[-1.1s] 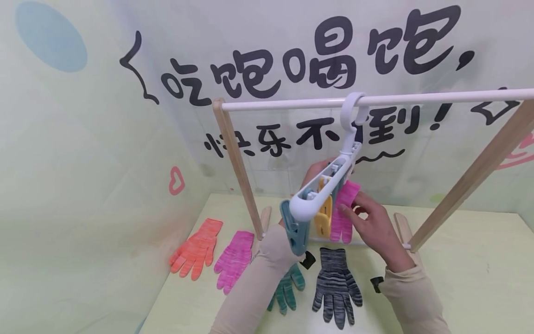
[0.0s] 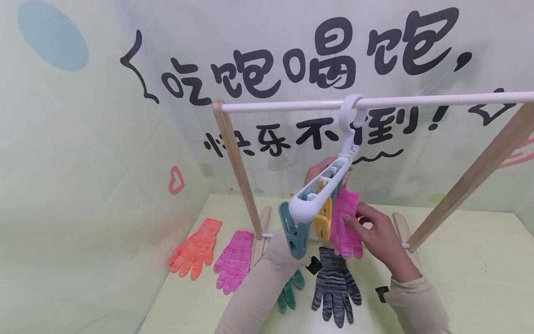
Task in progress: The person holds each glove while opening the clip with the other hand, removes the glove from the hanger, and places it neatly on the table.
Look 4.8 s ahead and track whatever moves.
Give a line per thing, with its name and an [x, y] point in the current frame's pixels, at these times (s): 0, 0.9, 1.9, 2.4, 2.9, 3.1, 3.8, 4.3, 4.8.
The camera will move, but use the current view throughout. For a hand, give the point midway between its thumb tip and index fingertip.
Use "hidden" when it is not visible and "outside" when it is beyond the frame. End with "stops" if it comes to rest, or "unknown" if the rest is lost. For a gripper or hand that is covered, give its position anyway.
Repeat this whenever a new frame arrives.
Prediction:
pink knit glove: [346, 224] [369, 250] [391, 284] [393, 290] [392, 292] [390, 292] [391, 291] [386, 296] [386, 296]
white clip hanger: [330, 178] [332, 178] [344, 189] stops
left hand: [337, 164] [334, 165] [328, 165] [327, 169] [327, 170] [326, 171] [324, 175] [321, 177] [320, 181]
right hand: [336, 216] [361, 234] [383, 262] [383, 269] [380, 269] [385, 274] [389, 270] [386, 256] [370, 228]

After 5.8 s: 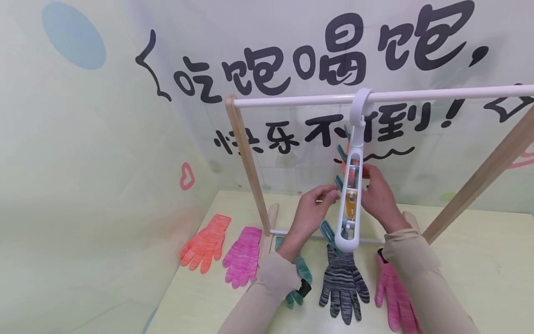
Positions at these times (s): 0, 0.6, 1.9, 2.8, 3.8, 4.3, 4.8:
orange knit glove: [350, 173] [352, 173] [358, 192] [356, 201] hidden hidden [345, 206]
white clip hanger: [354, 185] [354, 185] [343, 175] [340, 172] [367, 178] [362, 180] [375, 180]
left hand: [329, 189] [328, 196] [331, 166] [341, 147] [333, 153] [337, 152] [340, 154]
right hand: [348, 175] [348, 175] [347, 186] [348, 196] unknown

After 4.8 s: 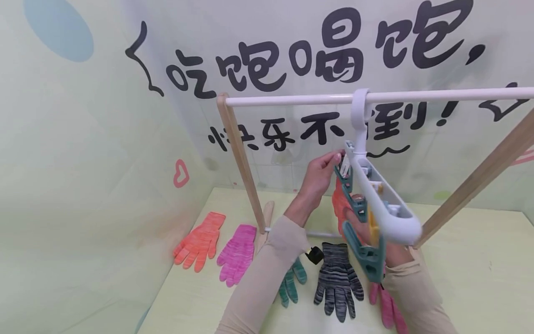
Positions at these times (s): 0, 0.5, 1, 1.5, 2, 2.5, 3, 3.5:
orange knit glove: [340, 206] [352, 219] [360, 223] [369, 226] [377, 230] [392, 239] [415, 258] [438, 271]
white clip hanger: [370, 180] [396, 170] [379, 146] stops
left hand: [336, 153] [332, 152] [330, 156] [325, 162] [312, 177] [300, 204] [284, 221] [278, 228]
right hand: [334, 208] [346, 219] [356, 222] [365, 224] [373, 228] [389, 234] [409, 246] [433, 260]

